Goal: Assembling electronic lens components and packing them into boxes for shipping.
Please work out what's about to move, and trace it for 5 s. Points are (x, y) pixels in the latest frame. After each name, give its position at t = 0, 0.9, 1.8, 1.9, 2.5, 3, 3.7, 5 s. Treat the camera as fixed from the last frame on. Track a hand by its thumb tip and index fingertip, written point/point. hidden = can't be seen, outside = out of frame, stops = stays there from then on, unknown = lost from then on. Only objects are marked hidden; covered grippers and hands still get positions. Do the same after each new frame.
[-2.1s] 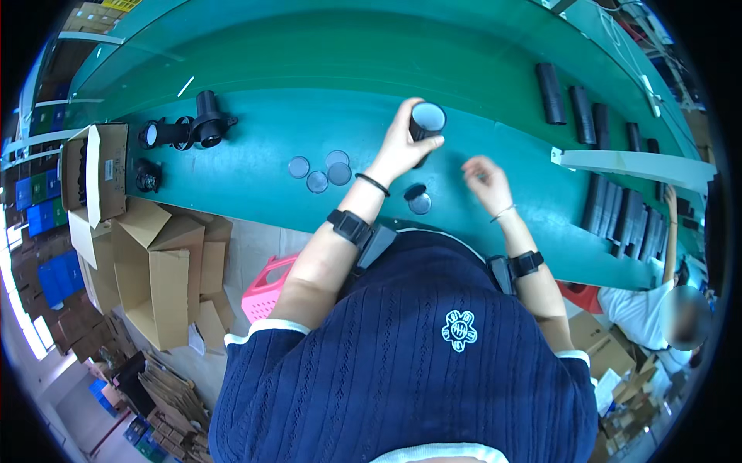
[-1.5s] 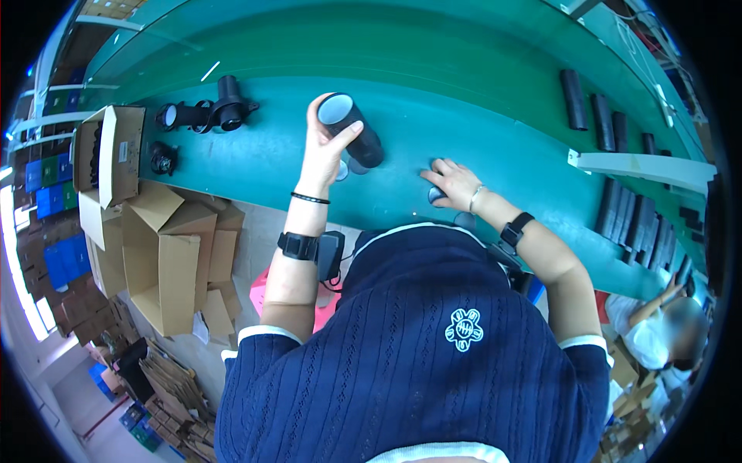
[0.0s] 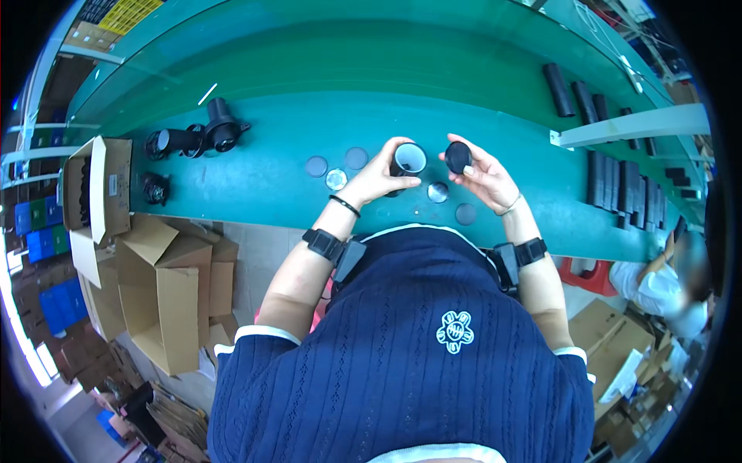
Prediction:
black cylindrical tube: (406, 164) (413, 174) (432, 167) (440, 171) (447, 172) (463, 163) (500, 96) (582, 149)
round black end cap: (458, 157) (421, 168) (415, 170) (416, 172) (403, 160) (413, 156) hidden hidden
left hand: (419, 183)/(413, 143) (434, 192)/(426, 152) (422, 184)/(417, 143) (421, 185)/(416, 141) (411, 165)/(399, 125) (416, 162)/(403, 126) (363, 113)/(376, 112) (466, 298)/(463, 304)
right hand: (468, 169)/(451, 139) (433, 187)/(422, 155) (417, 180)/(412, 158) (417, 175)/(410, 159) (403, 150)/(394, 145) (412, 141)/(403, 135) (462, 134)/(468, 98) (342, 395)/(340, 391)

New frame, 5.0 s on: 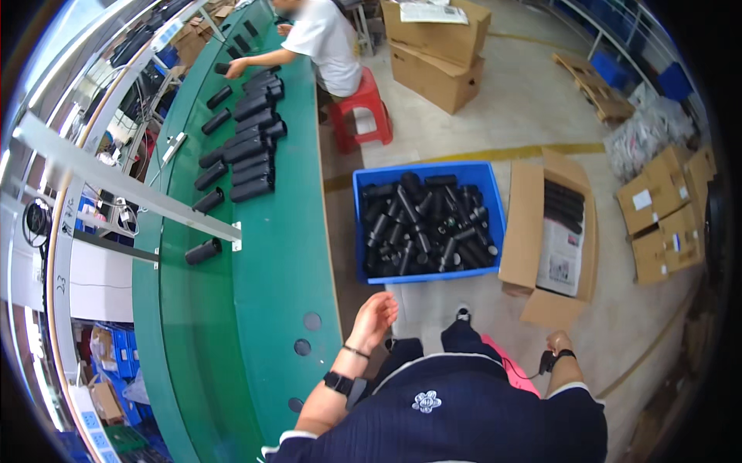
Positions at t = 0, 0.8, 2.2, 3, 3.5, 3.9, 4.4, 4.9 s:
bunch of black tubes: (563, 206) (563, 206) (563, 206) (549, 221) (557, 228) (545, 212) (530, 216) (533, 223)
left hand: (376, 299)/(384, 299) (512, 252)/(515, 255) (541, 248)/(544, 247) (553, 227)/(544, 234) (552, 234)/(552, 234) (548, 221)/(545, 216) (532, 225)/(530, 224) (528, 240)/(527, 238)
right hand: (545, 339)/(542, 342) (547, 303)/(544, 304) (602, 202)/(596, 197) (555, 208)/(551, 195) (563, 218)/(552, 213) (553, 205)/(542, 197) (535, 199)/(530, 183) (542, 206)/(531, 200)

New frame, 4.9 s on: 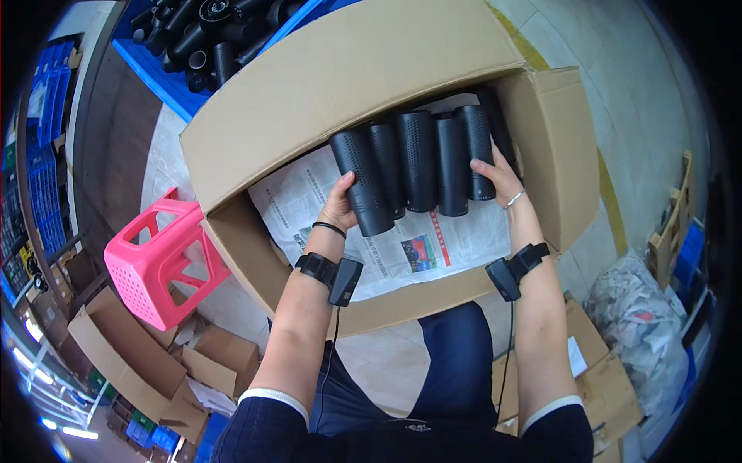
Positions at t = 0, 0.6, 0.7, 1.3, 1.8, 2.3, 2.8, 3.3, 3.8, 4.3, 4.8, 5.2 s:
bunch of black tubes: (414, 166) (398, 172) (394, 176) (359, 224) (311, 269) (165, 359) (77, 386) hidden hidden hidden hidden hidden
left hand: (348, 172)/(368, 171) (340, 183)/(366, 178) (339, 187)/(364, 183) (313, 232)/(339, 224) (266, 278)/(299, 260) (130, 354)/(178, 326) (58, 359)/(103, 328) unknown
right hand: (469, 163)/(475, 136) (471, 181)/(448, 169) (463, 187)/(440, 173) (420, 249)/(408, 214) (377, 305)/(380, 259) (268, 404)/(290, 341) (160, 451)/(177, 359) unknown

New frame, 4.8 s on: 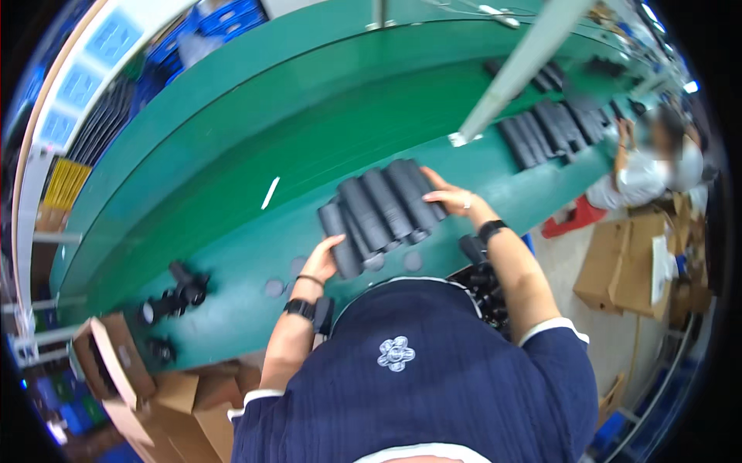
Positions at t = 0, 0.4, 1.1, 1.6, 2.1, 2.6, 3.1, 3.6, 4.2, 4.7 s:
black cylindrical tube: hidden (318, 249) (311, 256) (290, 248) (277, 251) (303, 247) (306, 253) (349, 246) (416, 95) (481, 64)
black cylindrical tube: hidden (342, 255) (342, 255) (342, 255) (342, 255) (342, 255) (342, 255) (342, 255) (331, 245) (327, 239)
left hand: (338, 239)/(343, 232) (325, 235)/(316, 231) (322, 262)/(300, 234) (297, 251)/(290, 235) (269, 256)/(263, 235) (272, 235)/(292, 217) (295, 267)/(301, 236) (303, 225)/(322, 214) (323, 224)/(312, 226) (338, 256)/(319, 224)
right hand: (422, 201)/(418, 172) (436, 187)/(434, 150) (315, 234)/(305, 226) (296, 239)/(286, 234) (286, 251)/(278, 235) (340, 261)/(324, 221) (353, 251)/(326, 222) (397, 256)/(374, 217) (428, 109)/(426, 85) (349, 193)/(342, 195)

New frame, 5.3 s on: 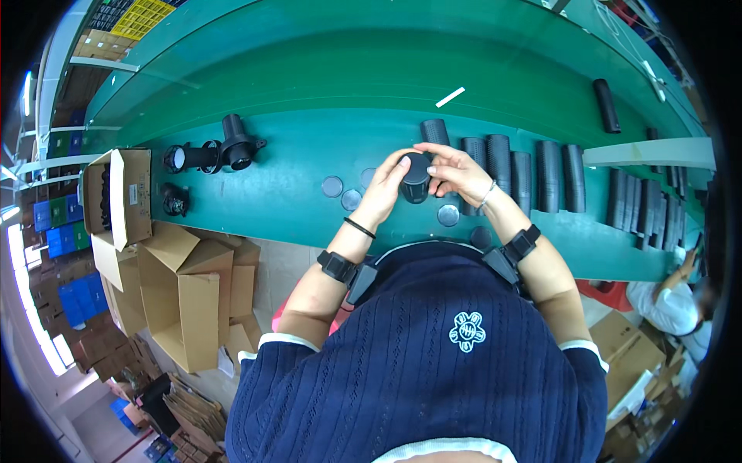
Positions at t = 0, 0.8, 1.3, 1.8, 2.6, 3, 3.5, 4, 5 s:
black cylindrical tube: (416, 176) (424, 175) (568, 85) (586, 100) stops
black cylindrical tube: (437, 139) (437, 139) (439, 161) (451, 168) (464, 171) (511, 127) (554, 87) (579, 108) (579, 108)
black cylindrical tube: (474, 162) (474, 162) (474, 162) (474, 162) (474, 162) (474, 162) (478, 171) (471, 171) (460, 167)
left hand: (412, 163)/(414, 150) (375, 132)/(408, 135) (446, 152)/(418, 128) (453, 194)/(444, 152) (417, 156)/(418, 140) (417, 123)/(426, 121) (471, 177)/(462, 145) (466, 196)/(463, 150) (461, 178)/(456, 142)
right hand: (428, 164)/(418, 149) (448, 214)/(439, 165) (558, 110)/(579, 97) (505, 113)/(504, 107) (427, 150)/(417, 141) (480, 164)/(490, 120) (539, 111)/(549, 91) (477, 164)/(467, 150) (471, 173)/(463, 146)

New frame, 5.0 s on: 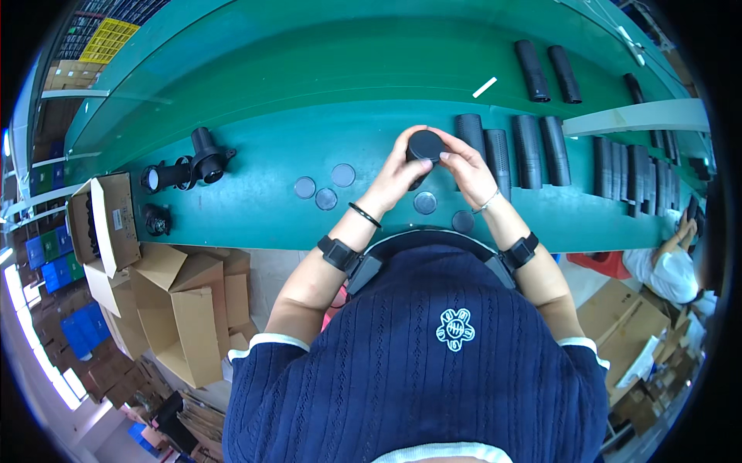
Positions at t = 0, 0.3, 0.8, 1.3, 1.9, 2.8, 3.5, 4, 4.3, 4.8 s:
black cylindrical tube: (423, 154) (421, 153) (423, 162) (430, 157) (422, 166) (418, 152) (526, 48) (546, 71) stops
black cylindrical tube: (471, 138) (471, 138) (471, 138) (471, 138) (471, 138) (471, 138) (463, 154) (447, 144) (441, 157) (442, 178)
left hand: (431, 164)/(422, 127) (422, 157)/(420, 132) (433, 183)/(420, 140) (437, 173)/(431, 135) (431, 185)/(426, 146) (377, 135)/(409, 119) (457, 129)/(434, 119) (456, 156)/(449, 123) (446, 181)/(443, 138) (448, 191)/(446, 159)
right hand: (441, 158)/(430, 131) (435, 152)/(425, 131) (423, 184)/(423, 137) (431, 175)/(435, 134) (423, 188)/(425, 140) (430, 186)/(427, 132) (517, 75)/(535, 58) (489, 98)/(478, 94) (459, 153)/(446, 136) (454, 166)/(441, 158)

